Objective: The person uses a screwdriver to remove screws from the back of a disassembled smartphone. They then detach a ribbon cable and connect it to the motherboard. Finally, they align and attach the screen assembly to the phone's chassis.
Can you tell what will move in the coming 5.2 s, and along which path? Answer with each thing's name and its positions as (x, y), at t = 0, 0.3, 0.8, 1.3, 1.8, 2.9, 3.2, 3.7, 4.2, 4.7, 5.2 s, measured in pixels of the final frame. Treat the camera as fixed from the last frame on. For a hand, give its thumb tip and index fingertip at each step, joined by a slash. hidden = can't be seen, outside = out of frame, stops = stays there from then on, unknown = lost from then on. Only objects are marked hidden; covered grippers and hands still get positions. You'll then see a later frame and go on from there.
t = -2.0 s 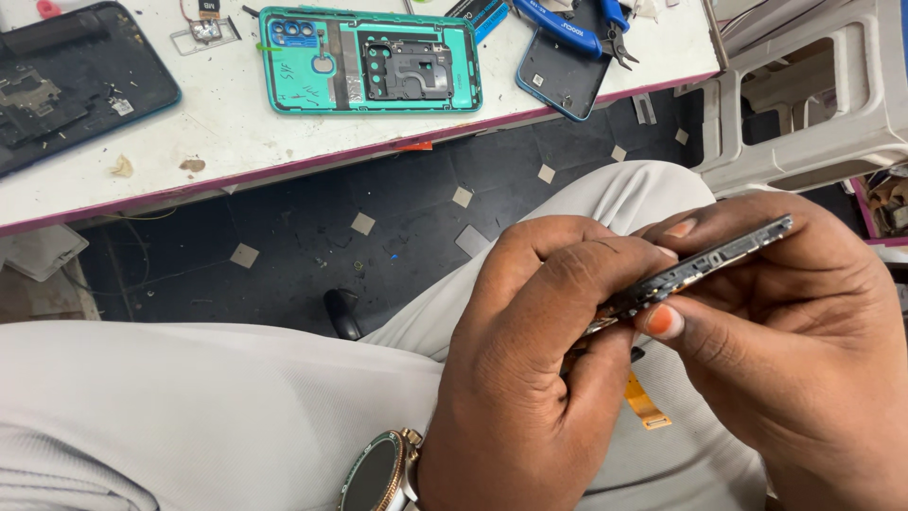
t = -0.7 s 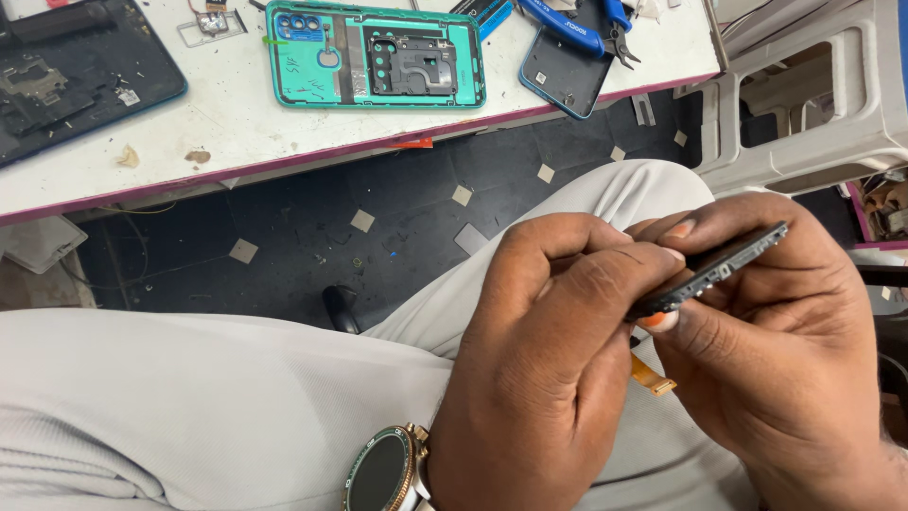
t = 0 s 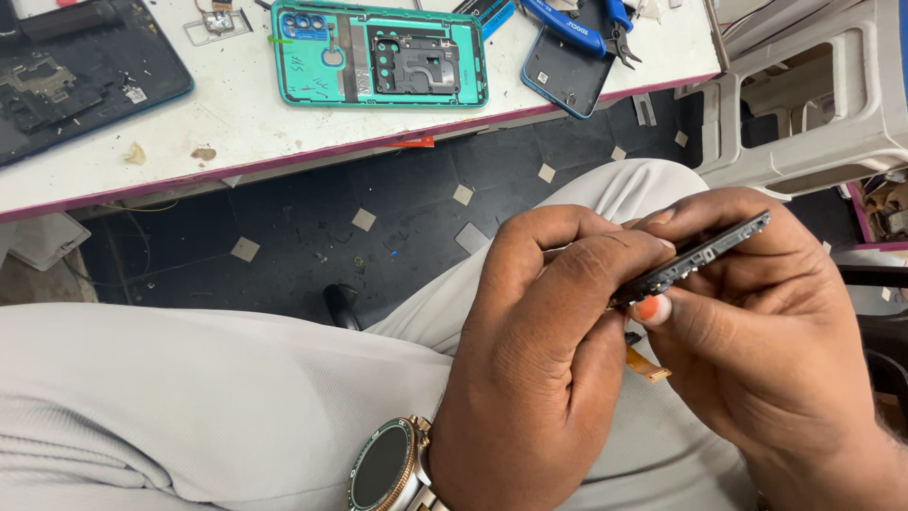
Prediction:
phone chassis with exposed motherboard: (685, 264) (671, 263) (636, 266) (624, 271) (601, 242) stops
left hand: (619, 307)/(661, 246) (616, 332)/(656, 242) (591, 305)/(614, 241) (575, 310)/(605, 257) (543, 286)/(572, 199) (532, 259)/(549, 230) (533, 257)/(546, 236) (532, 252)/(542, 235) (535, 252)/(546, 234) stops
right hand: (667, 293)/(667, 225) (664, 291)/(663, 231) (634, 301)/(626, 226) (626, 305)/(619, 237) (610, 248)/(609, 179) (603, 244)/(605, 176) (603, 245)/(602, 180) (600, 242)/(602, 172) (602, 242)/(606, 174) (606, 243)/(612, 188) (607, 244)/(611, 190)

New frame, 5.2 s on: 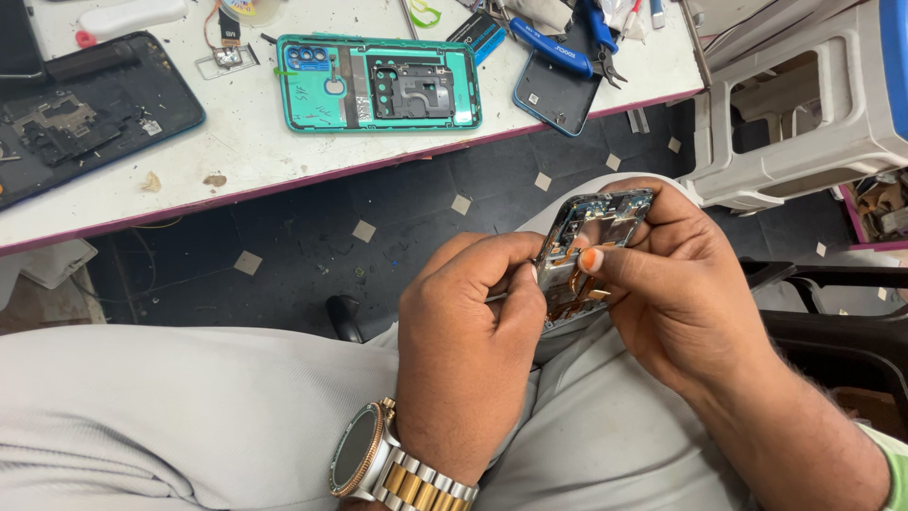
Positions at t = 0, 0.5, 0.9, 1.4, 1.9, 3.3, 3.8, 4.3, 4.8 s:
phone chassis with exposed motherboard: (586, 255) (584, 257) (584, 254) (583, 254) (584, 255) (630, 270) (618, 280) (616, 278) (606, 259)
black screen assembly with orange ribbon cable: hidden hidden hidden hidden hidden (570, 363) (582, 380) (570, 379) (555, 321)
left hand: (531, 268)/(543, 245) (528, 268)/(539, 245) (530, 265)/(543, 245) (529, 267)/(540, 244) (532, 266)/(543, 243) (573, 367)/(540, 332) (619, 439)/(585, 380) (607, 429)/(590, 367) (574, 338)/(566, 314)
right hand: (596, 254)/(599, 203) (595, 253)/(598, 202) (592, 252)/(595, 201) (592, 252)/(593, 201) (585, 254)/(591, 198) (647, 279)/(651, 237) (649, 285)/(659, 255) (644, 285)/(654, 253) (631, 249)/(635, 215)

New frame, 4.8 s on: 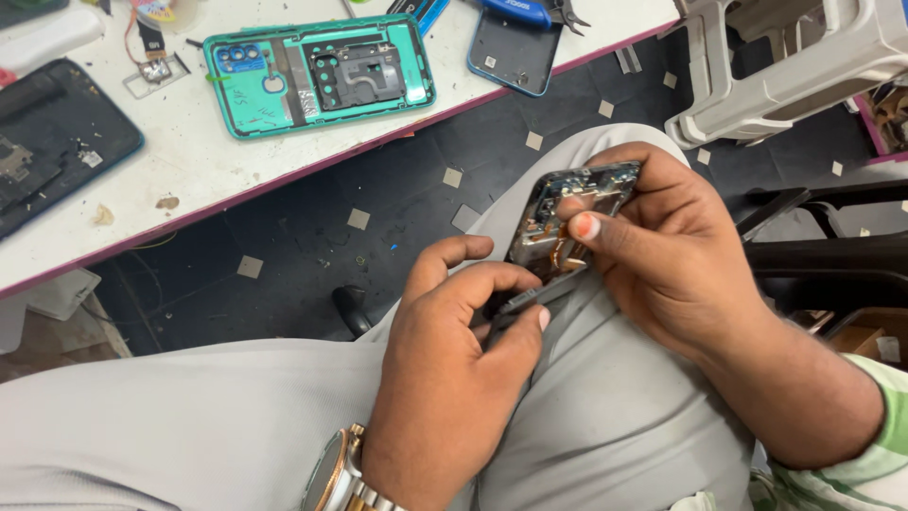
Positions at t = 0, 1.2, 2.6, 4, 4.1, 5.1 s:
phone chassis with exposed motherboard: (566, 230) (569, 268) (554, 254) (562, 266) (563, 253) (554, 249)
black screen assembly with orange ribbon cable: (522, 301) (578, 403) (575, 384) (591, 401) (591, 398) (583, 392)
left hand: (542, 317)/(534, 292) (523, 302)/(528, 282) (465, 270)/(526, 278) (465, 278)/(535, 288) (464, 273)/(535, 285) (469, 262)/(544, 288)
right hand: (590, 216)/(591, 180) (574, 238)/(544, 222) (569, 263)/(541, 232) (607, 197)/(548, 231) (606, 193)/(550, 225) (585, 217)/(543, 228)

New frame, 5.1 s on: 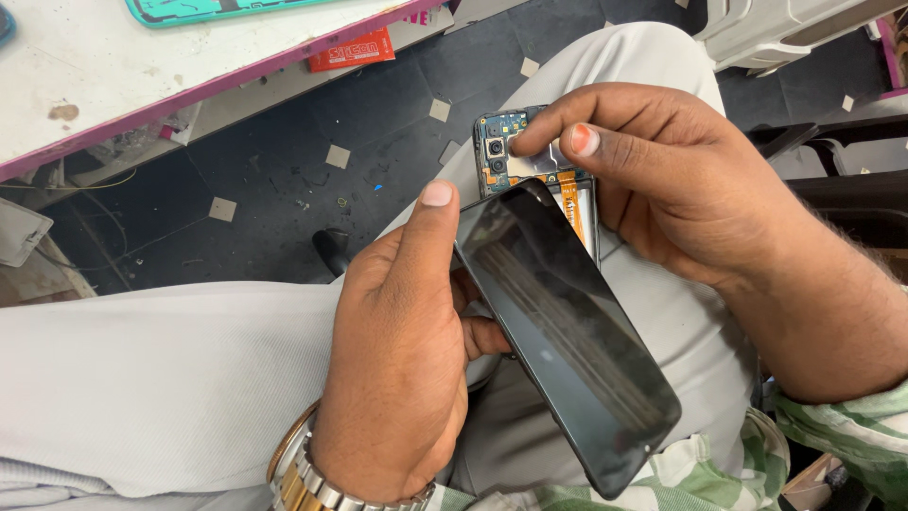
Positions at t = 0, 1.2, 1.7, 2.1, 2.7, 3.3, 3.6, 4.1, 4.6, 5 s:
phone chassis with exposed motherboard: (542, 173) (569, 188) (610, 169) (766, 222) (784, 234) (779, 242) (731, 219) (622, 197) (580, 205) (570, 206)
black screen assembly with orange ribbon cable: (567, 335) (572, 327) (624, 314) (641, 322) (661, 304) (655, 303) (659, 328) (633, 322) (590, 303) (586, 295)
left hand: (434, 183)/(526, 217) (590, 322)/(573, 281) (610, 341)/(632, 305) (664, 352)/(664, 341) (684, 362)/(733, 331) (695, 373)/(715, 353) (702, 387)/(709, 378) (634, 373)/(631, 321) (623, 322)/(603, 301) (615, 308)/(593, 287)
right hand: (578, 131)/(529, 150) (601, 168)/(583, 135) (680, 179)/(687, 154) (783, 241)/(820, 235) (873, 206)/(842, 170) (824, 220)/(824, 173) (781, 210)/(860, 126) (671, 187)/(747, 25) (632, 193)/(655, 81) (606, 196)/(599, 107)

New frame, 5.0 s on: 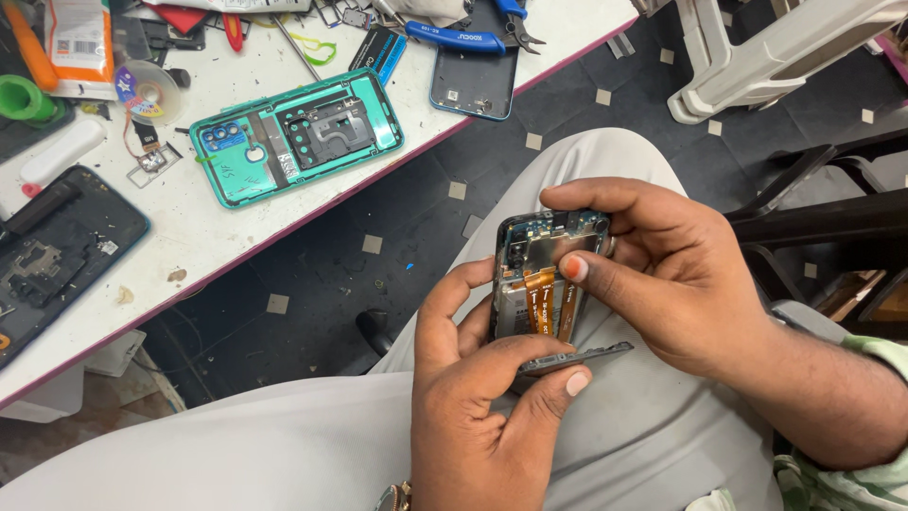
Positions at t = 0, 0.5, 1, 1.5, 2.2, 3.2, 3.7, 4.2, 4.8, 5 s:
phone chassis with exposed motherboard: (546, 281) (555, 280) (564, 280) (568, 292) (559, 289) (645, 325) (604, 286) (592, 271) (598, 271) (591, 266)
black screen assembly with orange ribbon cable: (565, 361) (571, 364) (529, 374) (535, 386) (544, 381) (609, 404) (626, 404) (616, 396) (577, 359) (570, 342)
left hand: (588, 370)/(571, 352) (594, 378)/(575, 356) (496, 336)/(508, 325) (480, 336)/(505, 329) (511, 349)/(525, 340) (663, 444)/(552, 332) (671, 421)/(624, 347) (630, 446)/(615, 393) (563, 380)/(548, 322) (551, 361)/(531, 304)
right hand: (574, 271)/(556, 199) (580, 275)/(579, 188) (583, 282)/(592, 192) (585, 289)/(588, 202) (587, 281)/(571, 211) (778, 315)/(684, 303) (650, 295)/(662, 216) (611, 280)/(607, 182) (612, 265)/(635, 159) (606, 263)/(633, 166)

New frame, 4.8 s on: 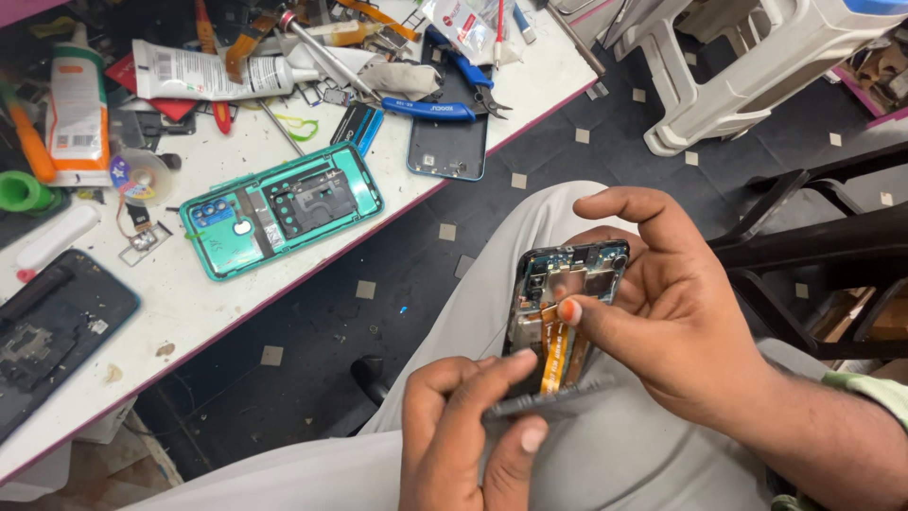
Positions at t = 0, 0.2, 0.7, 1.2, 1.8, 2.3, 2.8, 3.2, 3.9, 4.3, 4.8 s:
phone chassis with exposed motherboard: (562, 315) (554, 311) (544, 332) (535, 324) (526, 327) (517, 338) (513, 346) (510, 349) (518, 354) stops
black screen assembly with orange ribbon cable: (550, 403) (543, 387) (559, 404) stops
left hand: (537, 427)/(521, 366) (524, 409)/(503, 349) (556, 430)/(536, 409) (549, 428)/(526, 402) (537, 421)/(522, 374) (535, 418)/(512, 374) (548, 426)/(517, 378) (554, 427)/(519, 382) (557, 427)/(527, 388) (559, 433)/(527, 389) (562, 434)/(529, 394)
right hand: (574, 308)/(585, 207) (568, 308)/(584, 214) (572, 322)/(581, 221) (569, 326)/(546, 319) (590, 347)/(520, 360) (570, 339)/(516, 326) (568, 351)/(515, 335) (562, 355)/(514, 342) (549, 361)/(519, 350) (550, 358)/(525, 349) (541, 355)/(527, 299)

